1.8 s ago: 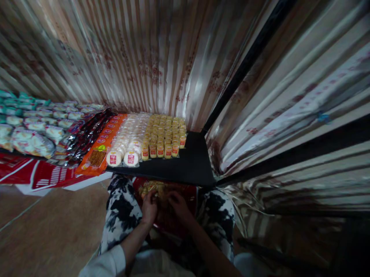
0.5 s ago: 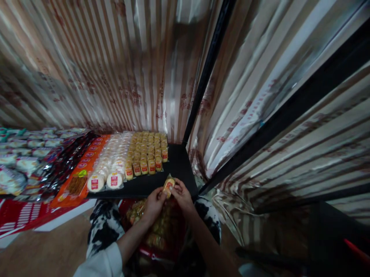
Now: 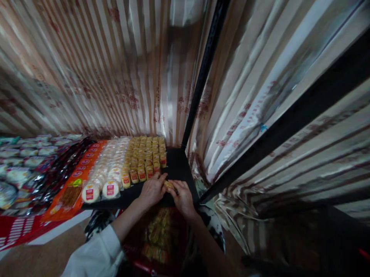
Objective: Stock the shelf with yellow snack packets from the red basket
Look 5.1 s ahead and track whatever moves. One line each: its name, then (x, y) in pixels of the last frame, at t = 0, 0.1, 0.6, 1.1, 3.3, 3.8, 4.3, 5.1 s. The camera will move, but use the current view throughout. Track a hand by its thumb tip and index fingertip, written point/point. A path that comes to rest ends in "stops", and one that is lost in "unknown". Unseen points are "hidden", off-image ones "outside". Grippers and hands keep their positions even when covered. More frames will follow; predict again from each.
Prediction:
yellow snack packet with red label: (169, 185) (169, 180) (166, 166) stops
yellow snack packet with red label: hidden hidden hidden hidden hidden hidden (147, 220) (159, 203)
left hand: (165, 185)/(168, 176) (163, 180)/(165, 169) (168, 178)/(167, 170) (167, 176)/(165, 169) unknown
right hand: (170, 188)/(167, 182) (171, 182)/(170, 177) (167, 169)/(167, 165) (166, 167)/(167, 163) (143, 227)/(140, 220) (148, 219)/(147, 217) (154, 218)/(152, 223) (166, 211)/(166, 202)

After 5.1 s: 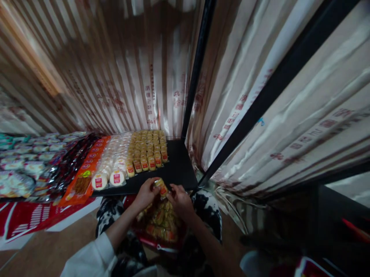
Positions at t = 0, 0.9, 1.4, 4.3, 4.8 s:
yellow snack packet with red label: (161, 187) (168, 159) stops
left hand: (159, 187)/(160, 180) (166, 173)/(167, 163) (165, 172)/(167, 163) (150, 206)/(151, 198) (153, 197)/(157, 199)
right hand: (168, 193)/(168, 186) (169, 163)/(170, 158) (169, 161)/(170, 155) unknown

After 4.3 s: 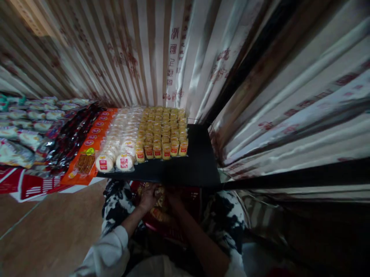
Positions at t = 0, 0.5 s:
yellow snack packet with red label: (159, 194) (165, 199)
left hand: (158, 195)/(160, 186) (165, 192)/(168, 193)

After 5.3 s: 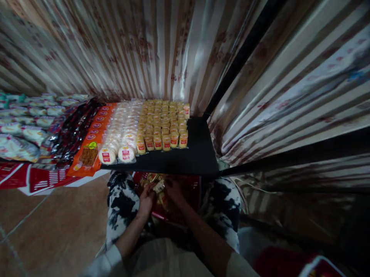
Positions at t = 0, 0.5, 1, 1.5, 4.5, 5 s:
yellow snack packet with red label: (160, 185) (167, 186) (176, 188) (184, 182) hidden (190, 114)
left hand: (153, 193)/(155, 182) (161, 198)/(164, 185) (167, 196)/(173, 185) (181, 181)/(179, 176) (214, 129)/(216, 118) (216, 143)/(217, 133)
right hand: (165, 182)/(162, 179) (173, 182)/(171, 177) (185, 185)/(180, 180) (196, 179)/(191, 191) unknown

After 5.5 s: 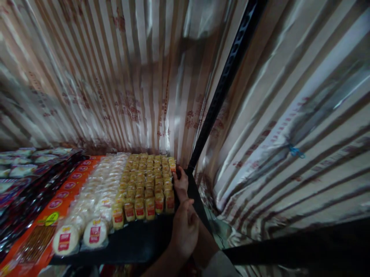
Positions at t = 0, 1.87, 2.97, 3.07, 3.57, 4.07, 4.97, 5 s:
yellow snack packet with red label: hidden hidden outside outside (165, 273) (169, 249) (180, 175) (179, 174)
left hand: (193, 217)/(194, 202) outside outside outside outside (168, 269)/(163, 257) (175, 185)/(182, 176) (174, 184)/(181, 177)

